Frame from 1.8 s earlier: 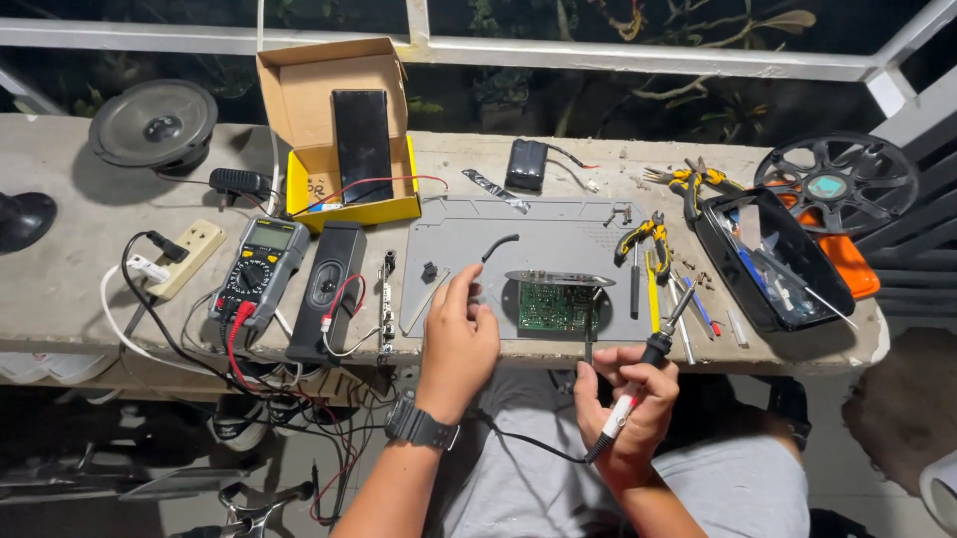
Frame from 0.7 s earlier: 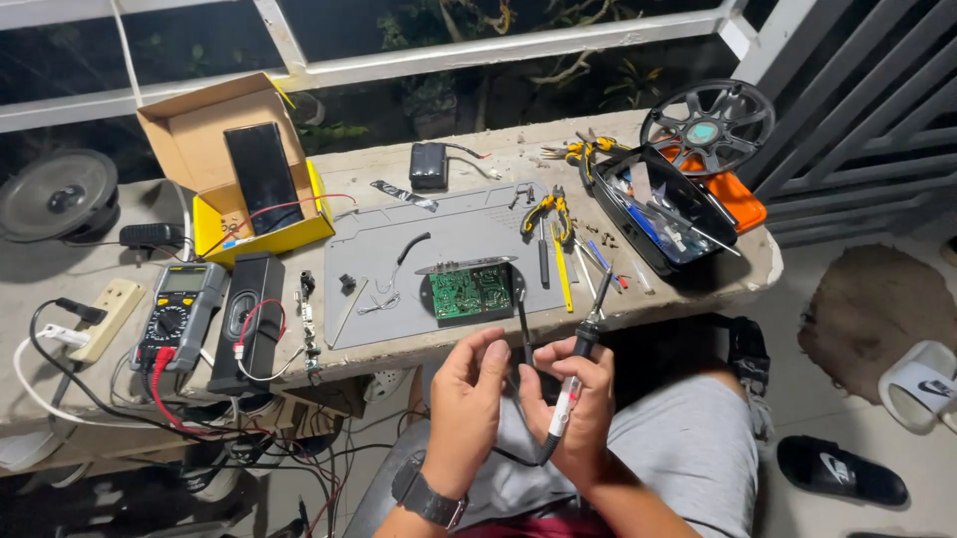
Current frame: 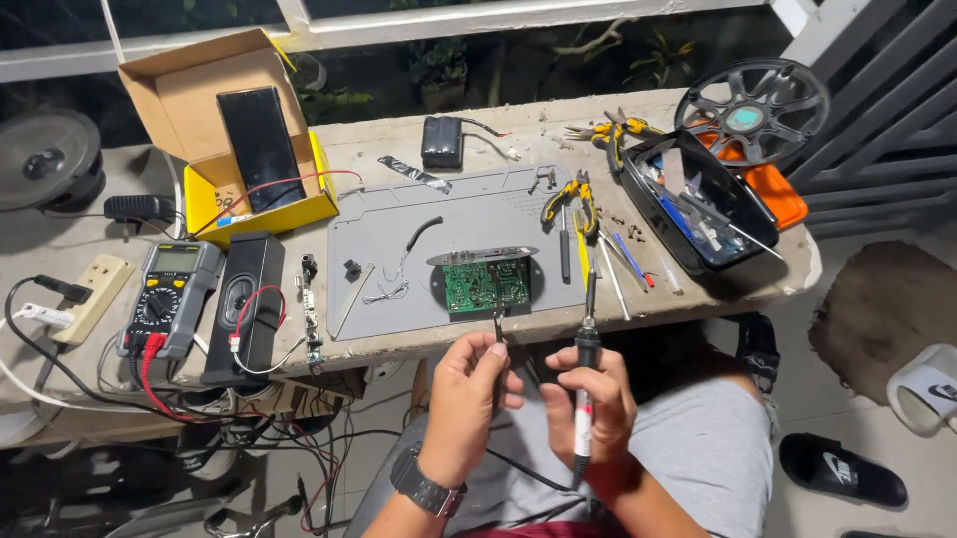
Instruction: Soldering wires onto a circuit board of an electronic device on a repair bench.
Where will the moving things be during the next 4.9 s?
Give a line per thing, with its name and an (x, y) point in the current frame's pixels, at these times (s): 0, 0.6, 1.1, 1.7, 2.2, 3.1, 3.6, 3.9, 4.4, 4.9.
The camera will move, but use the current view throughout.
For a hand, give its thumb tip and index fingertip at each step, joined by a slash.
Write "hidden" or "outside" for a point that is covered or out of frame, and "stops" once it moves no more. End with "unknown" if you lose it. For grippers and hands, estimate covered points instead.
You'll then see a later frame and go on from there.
soldering iron with black and white handle: (586, 365) (603, 341) (587, 334) (578, 344) (562, 354) (559, 344) (566, 341) (582, 321) (560, 247) (552, 247)
black cable with stripped wire ends: (499, 335) (495, 323) (499, 322) (465, 318) (453, 317) (477, 322) (479, 320) (461, 294) (462, 254) (450, 248)
left hand: (503, 346)/(503, 347) (495, 329)/(481, 356) (499, 332)/(489, 355) (467, 325)/(467, 335) (458, 327)/(453, 347) (479, 330)/(474, 351) (479, 331)/(474, 352) (465, 301)/(462, 303) (464, 260)/(457, 249) (456, 259)/(450, 244)
right hand: (550, 385)/(566, 378) (589, 350)/(608, 325) (585, 347)/(597, 328) (575, 360)/(588, 339) (557, 374)/(572, 349) (557, 359)/(566, 334) (563, 354)/(569, 331) (573, 337)/(588, 314) (536, 258)/(538, 239) (530, 257)/(531, 237)

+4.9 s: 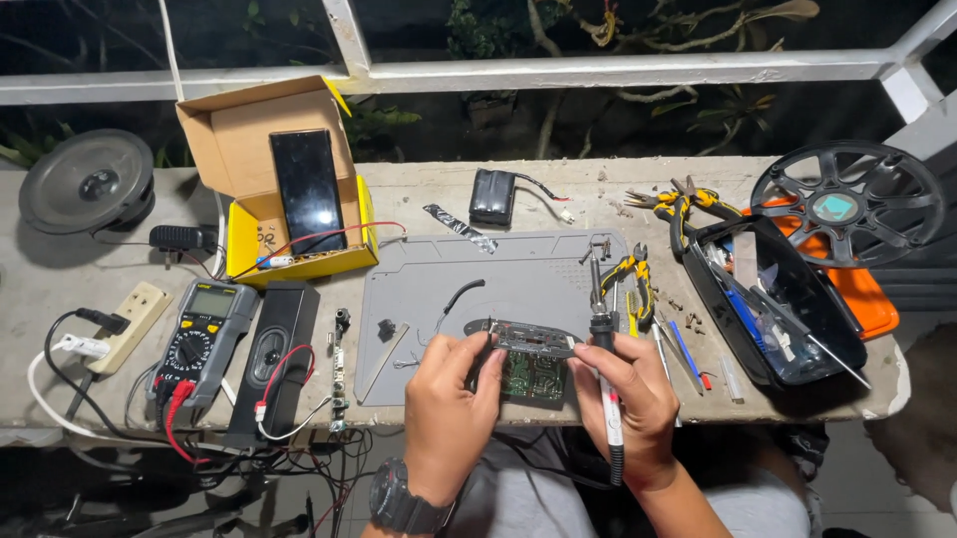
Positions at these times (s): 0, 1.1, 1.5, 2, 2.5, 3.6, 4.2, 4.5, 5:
soldering iron with black and white handle: (606, 359) (631, 464) (642, 460) (637, 447) (668, 464) (644, 465) (636, 462) (664, 444) (651, 457)
black cable with stripped wire ends: (492, 342) (522, 399) (522, 397) (521, 393) (537, 416) (587, 510) (584, 514) (589, 472) (574, 467)
left hand: (497, 355)/(492, 337) (523, 409)/(516, 438) (526, 411)/(517, 434) (520, 406)/(510, 422) (537, 430)/(536, 416) (584, 512)/(585, 500) (577, 509)/(562, 481) (580, 492)/(574, 450) (576, 476)/(573, 468)
right hand: (578, 362)/(584, 347) (630, 480)/(630, 451) (636, 476)/(641, 445) (634, 459)/(634, 428) (676, 504)/(661, 458) (594, 509)/(627, 462) (588, 508)/(621, 457) (605, 468)/(649, 432) (584, 474)/(636, 447)

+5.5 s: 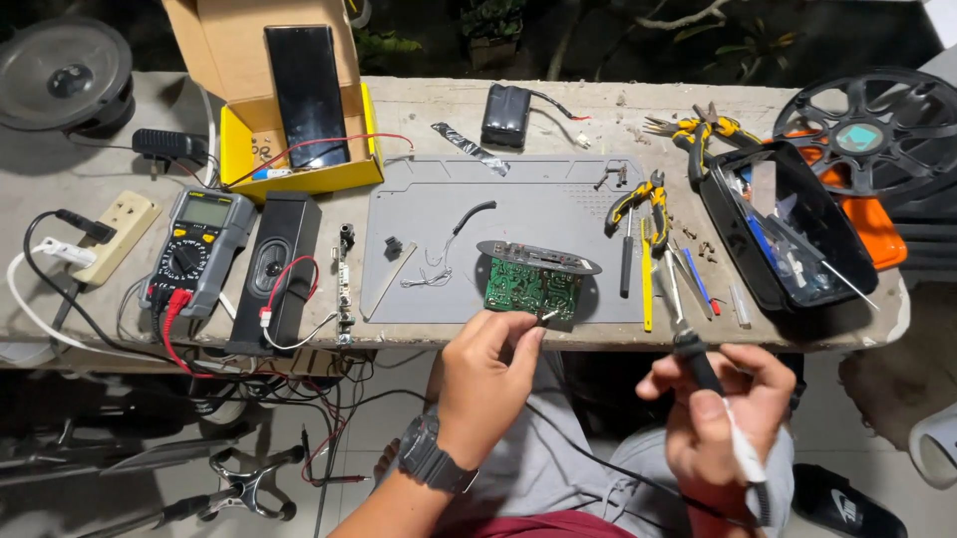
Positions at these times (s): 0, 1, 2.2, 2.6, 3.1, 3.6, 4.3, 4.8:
soldering iron with black and white handle: (709, 386) (670, 339) (659, 330) (680, 358) (638, 332) (623, 325) (652, 327) (661, 364)
black cable with stripped wire ends: (538, 323) (540, 296) (538, 295) (539, 303) (562, 335) (555, 324) (547, 294) (543, 293)
left hand: (538, 331)/(538, 330) (537, 307)/(537, 299) (534, 305)/(535, 297) (536, 315)/(536, 299) (566, 346)/(562, 342) (552, 331)/(555, 318) (540, 313)/(547, 292) (540, 308)/(545, 297)
right hand: (701, 395)/(718, 357) (670, 336)/(659, 322) (650, 320)/(645, 307) (686, 370)/(687, 338) (584, 339)/(603, 337) (571, 336)/(589, 324) (609, 339)/(619, 330) (659, 385)/(672, 341)

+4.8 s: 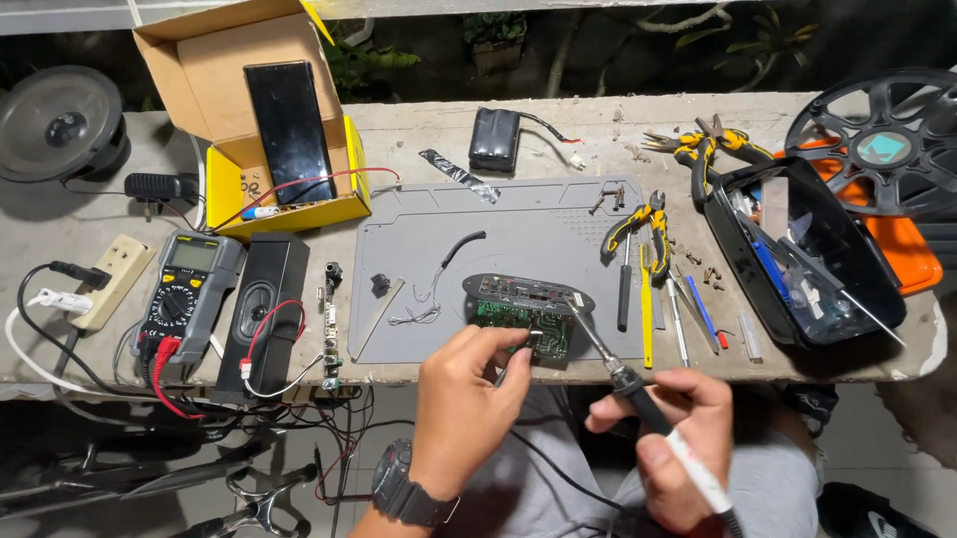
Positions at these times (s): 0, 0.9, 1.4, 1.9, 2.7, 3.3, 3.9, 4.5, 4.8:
soldering iron with black and white handle: (652, 415) (669, 372) (660, 358) (654, 355) stops
right hand: (648, 442)/(664, 388) (673, 370)/(661, 352) (659, 348)/(650, 341) (650, 343)/(644, 338) (640, 348)/(638, 337) stops

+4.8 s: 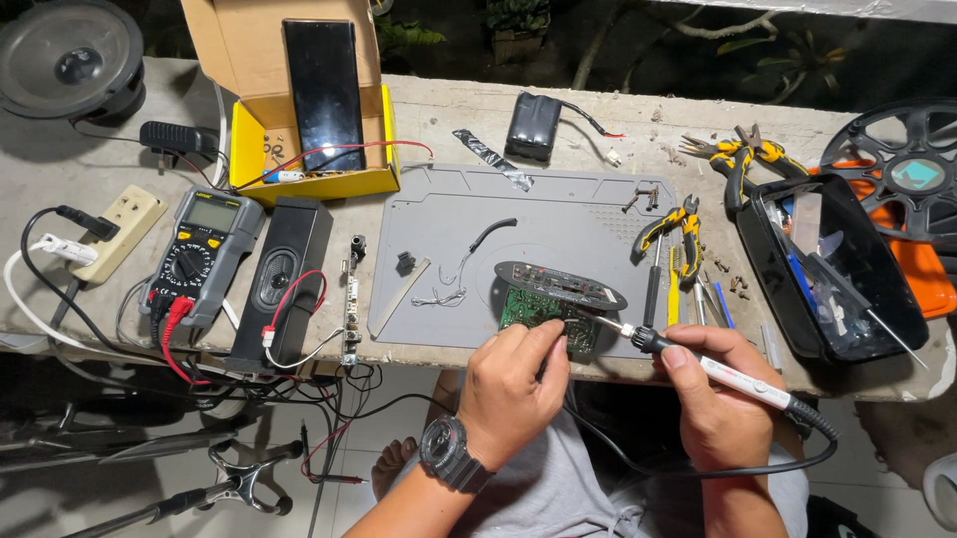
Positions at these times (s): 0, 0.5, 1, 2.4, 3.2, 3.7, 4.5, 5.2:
soldering iron with black and white handle: (683, 356) (683, 356) (684, 358) (683, 359) (708, 392) (743, 399) (677, 313) (634, 335)
right hand: (671, 350)/(672, 338) (671, 351)/(671, 338) (672, 351)/(673, 338) (672, 353)/(674, 340) (703, 388)/(708, 371) (744, 401)/(748, 379) (624, 336)/(658, 314) (591, 343)/(609, 343)

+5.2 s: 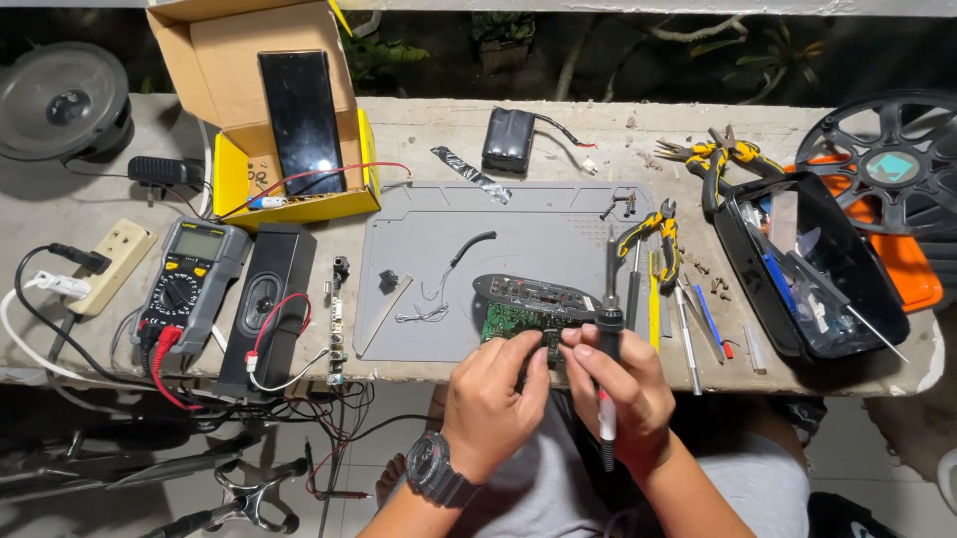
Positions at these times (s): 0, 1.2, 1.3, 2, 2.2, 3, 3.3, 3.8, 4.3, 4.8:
soldering iron with black and white handle: (609, 345) (618, 317) (621, 314) (624, 298) (617, 301) (639, 320) stops
left hand: (538, 351)/(539, 339) (548, 349)/(541, 334) (548, 344)/(547, 330) (545, 338)/(553, 331) (543, 340)/(552, 330) (554, 331)/(549, 341) (551, 331)/(547, 334) (549, 330)/(545, 337) (540, 353)/(529, 341) (540, 337)/(529, 338)
right hand: (569, 354)/(582, 355) (573, 334)/(593, 320) (574, 333)/(595, 317) (578, 320)/(599, 300) (579, 320)/(595, 301) (595, 330)/(613, 315) (591, 333)/(609, 315) (596, 334)/(613, 314) (606, 331)/(616, 316) (604, 328)/(616, 314)

